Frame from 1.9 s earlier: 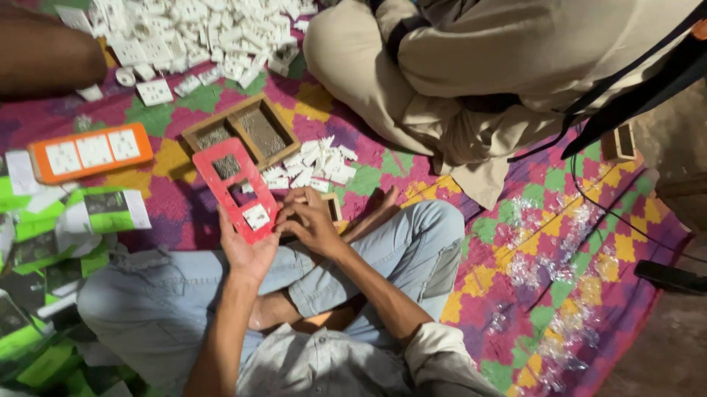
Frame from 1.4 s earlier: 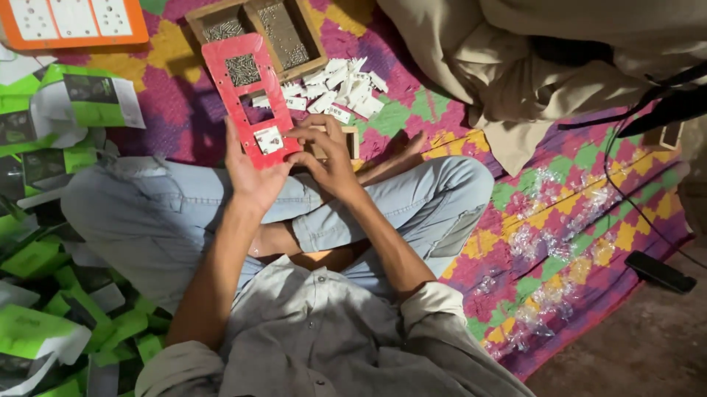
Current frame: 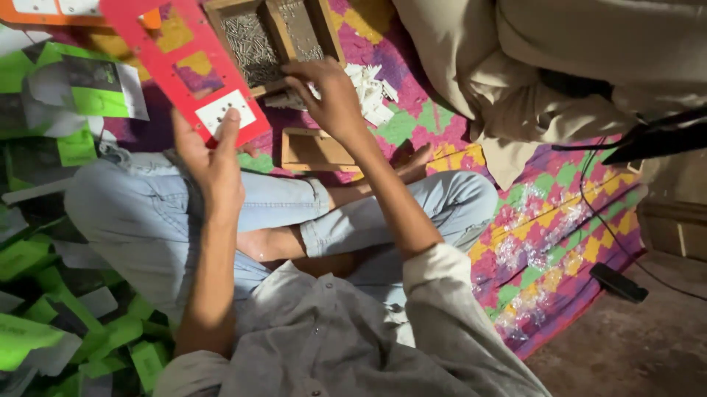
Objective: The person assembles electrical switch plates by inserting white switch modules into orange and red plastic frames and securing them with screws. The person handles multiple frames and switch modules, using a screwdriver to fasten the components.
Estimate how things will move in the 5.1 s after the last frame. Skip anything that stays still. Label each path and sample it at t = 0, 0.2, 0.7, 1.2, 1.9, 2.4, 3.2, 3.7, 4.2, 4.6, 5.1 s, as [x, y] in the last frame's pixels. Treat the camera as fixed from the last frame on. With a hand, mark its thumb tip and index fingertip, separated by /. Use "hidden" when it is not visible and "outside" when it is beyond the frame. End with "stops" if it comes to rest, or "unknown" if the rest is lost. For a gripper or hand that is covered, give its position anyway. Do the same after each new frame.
red switch plate with white socket: [186, 61] [176, 66] [199, 63] [221, 65] [272, 78] [276, 79] [311, 170] [228, 134] [253, 141] [259, 141] [294, 157]
left hand: [237, 113]/[211, 95] [225, 110]/[199, 93] [244, 116]/[222, 97] [258, 117]/[238, 98] [291, 131]/[277, 110] [292, 130]/[264, 100] [342, 198]/[340, 152] [180, 116]/[219, 94] [208, 120]/[250, 101] [212, 115]/[258, 97] [260, 120]/[305, 124]
right hand: [293, 83]/[290, 70] [272, 66]/[268, 61] [272, 66]/[268, 65] [304, 94]/[299, 90] [305, 132]/[308, 128] [317, 134]/[311, 135] [351, 140]/[347, 143] [318, 61]/[315, 53] [311, 49]/[297, 38] [303, 40]/[309, 37] [329, 136]/[327, 125]

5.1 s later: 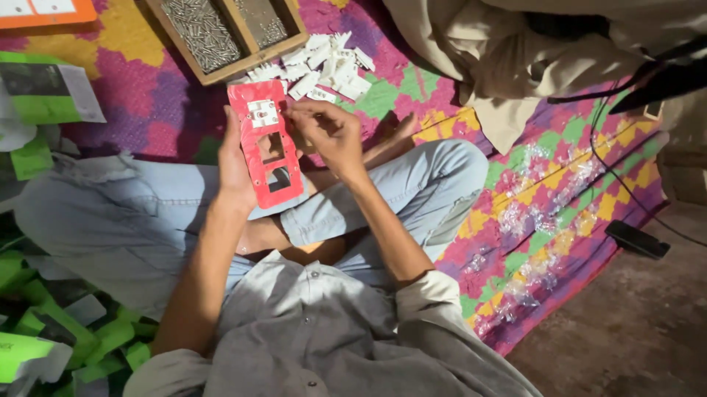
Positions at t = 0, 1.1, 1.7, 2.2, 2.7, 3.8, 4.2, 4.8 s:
red switch plate with white socket: [266, 143] [272, 149] [271, 149] [264, 145] [263, 144] [233, 128] [286, 110] [278, 129]
left hand: [222, 108]/[274, 107] [228, 111]/[282, 109] [226, 113]/[278, 107] [215, 110]/[272, 99] [209, 109]/[267, 95] [183, 112]/[223, 89] [228, 105]/[234, 90] [257, 126]/[250, 104]
right hand: [300, 117]/[297, 105] [292, 120]/[293, 110] [290, 122]/[292, 112] [281, 142]/[282, 110] [280, 138]/[283, 119] [262, 198]/[254, 139] [336, 105]/[330, 87] [330, 110]/[324, 89]

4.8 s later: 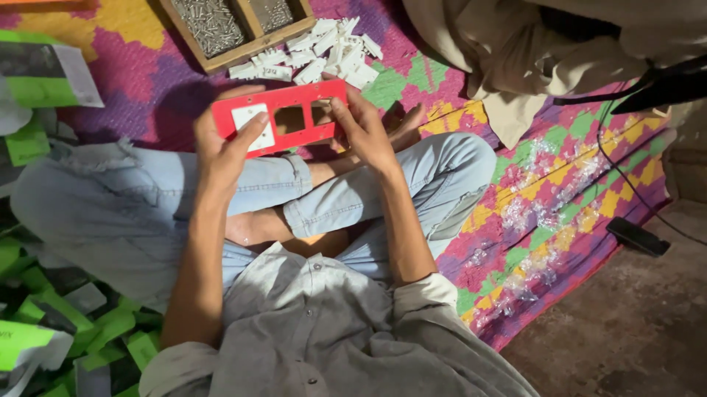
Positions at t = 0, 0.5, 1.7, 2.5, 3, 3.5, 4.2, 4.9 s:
red switch plate with white socket: [282, 118] [194, 75] [266, 101] [275, 104] [274, 117] [289, 129] [290, 117] [284, 107]
narrow white switch module: hidden hidden [284, 110] [275, 108] [285, 116] [307, 128] [295, 118] [285, 112]
left hand: [261, 114]/[253, 91] [169, 88]/[151, 71] [236, 98]/[239, 84] [217, 96]/[240, 84] [281, 119]/[268, 104] [303, 127]/[292, 115] [293, 119]/[278, 105] [282, 113]/[264, 94]
right hand: [336, 99]/[330, 77] [319, 82]/[305, 62] [289, 101]/[286, 78] [282, 136]/[281, 108] [279, 84]/[278, 73] [235, 33]/[210, 17] [313, 35]/[303, 40] [373, 132]/[371, 123]

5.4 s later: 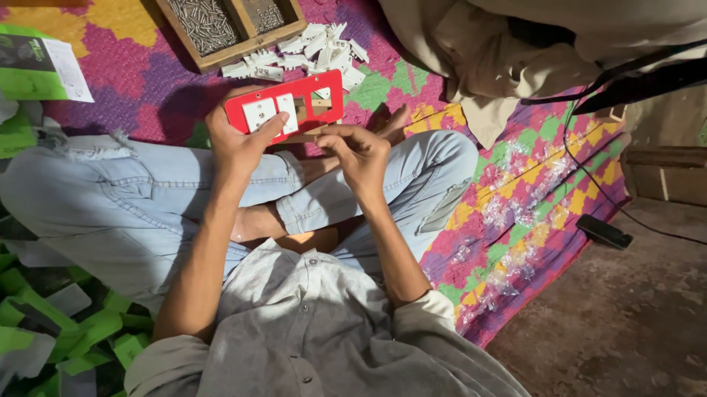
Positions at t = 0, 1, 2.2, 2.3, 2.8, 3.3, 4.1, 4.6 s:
red switch plate with white socket: [285, 107] [287, 110] [293, 118] [293, 119] [291, 121] [294, 124] [286, 118] [289, 124]
narrow white switch module: [287, 112] [292, 117] [301, 123] [301, 124] [301, 124] [301, 129] [295, 121] [298, 128]
left hand: [284, 115]/[265, 95] [289, 120]/[271, 97] [298, 128]/[290, 105] [298, 130]/[290, 106] [295, 127]/[288, 105] [297, 130]/[290, 108] [291, 122]/[278, 101] [295, 126]/[286, 105]
right hand: [327, 135]/[324, 129] [305, 113]/[303, 104] [302, 122]/[309, 115] [302, 121]/[308, 114] [304, 120]/[306, 114] [305, 122]/[307, 119] [300, 120]/[302, 113] [302, 118]/[308, 114]

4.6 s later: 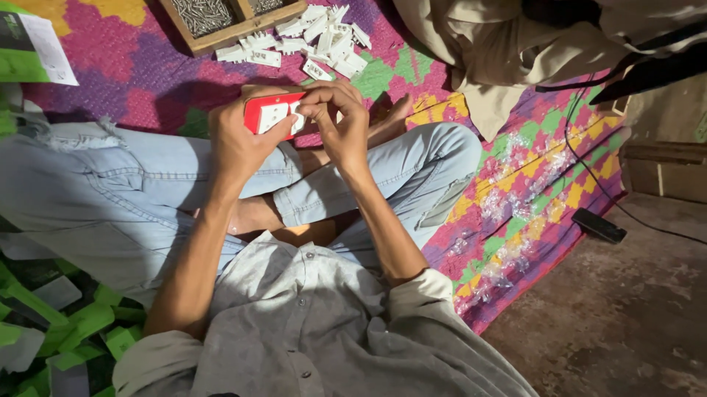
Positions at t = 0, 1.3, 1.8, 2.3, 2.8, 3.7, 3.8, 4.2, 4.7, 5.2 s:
red switch plate with white socket: [287, 112] [276, 134] [287, 147] [286, 148] [283, 151] [282, 142] [284, 139] [279, 131] [295, 142] [302, 163]
narrow white switch module: [297, 117] [290, 142] [298, 152] [296, 154] [299, 158] [296, 150] [296, 149] [294, 139] [306, 153] [308, 166]
left hand: [294, 115]/[284, 93] [303, 136]/[277, 117] [304, 150]/[287, 133] [305, 150]/[286, 135] [306, 154]/[284, 139] [292, 140]/[280, 131] [288, 135]/[280, 128] [282, 121]/[281, 113] [297, 146]/[292, 121] [304, 163]/[300, 127]
right hand: [301, 107]/[307, 102] [300, 138]/[296, 117] [304, 152]/[313, 142] [304, 155]/[308, 142] [303, 160]/[312, 143] [299, 151]/[309, 125] [295, 149]/[312, 125] [291, 129]/[305, 120] [309, 143]/[306, 125] [313, 157]/[316, 146]

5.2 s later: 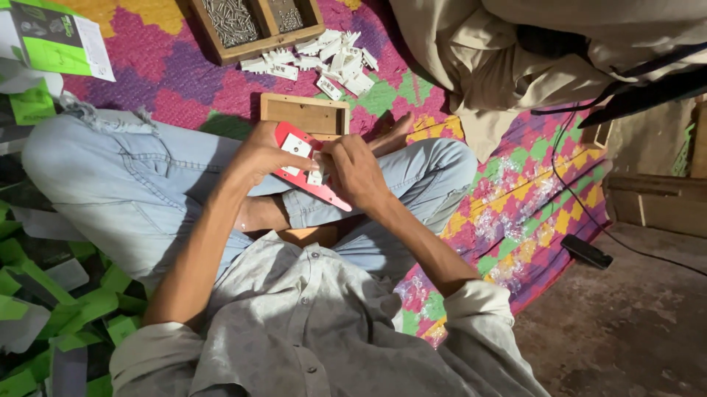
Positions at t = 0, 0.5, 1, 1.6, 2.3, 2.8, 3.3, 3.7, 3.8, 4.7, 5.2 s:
red switch plate with white socket: [310, 168] [307, 171] [285, 204] [275, 251] [278, 242] [297, 186] [307, 179] [306, 173] [304, 170] [280, 167] [281, 167]
narrow white switch module: [316, 171] [305, 188] [294, 208] [270, 253] [281, 242] [293, 187] [306, 181] [304, 175] [300, 174] [289, 169] [289, 170]
left hand: [312, 168]/[310, 135] [310, 182]/[294, 158] [294, 217]/[274, 192] [263, 262]/[270, 235] [275, 248]/[277, 229] [289, 192]/[282, 175] [305, 188]/[292, 166] [301, 180]/[287, 159] [298, 177]/[283, 157] [288, 170]/[270, 151] [289, 171]/[271, 153]
right hand: [322, 162]/[326, 151] [314, 166]/[324, 169] [306, 210]/[302, 198] [304, 244]/[289, 233] [298, 244]/[289, 224] [277, 38]/[269, 29] [248, 27]/[236, 25] [254, 19]/[250, 13] [275, 35]/[274, 35] [297, 165]/[296, 155] [297, 168]/[296, 159]

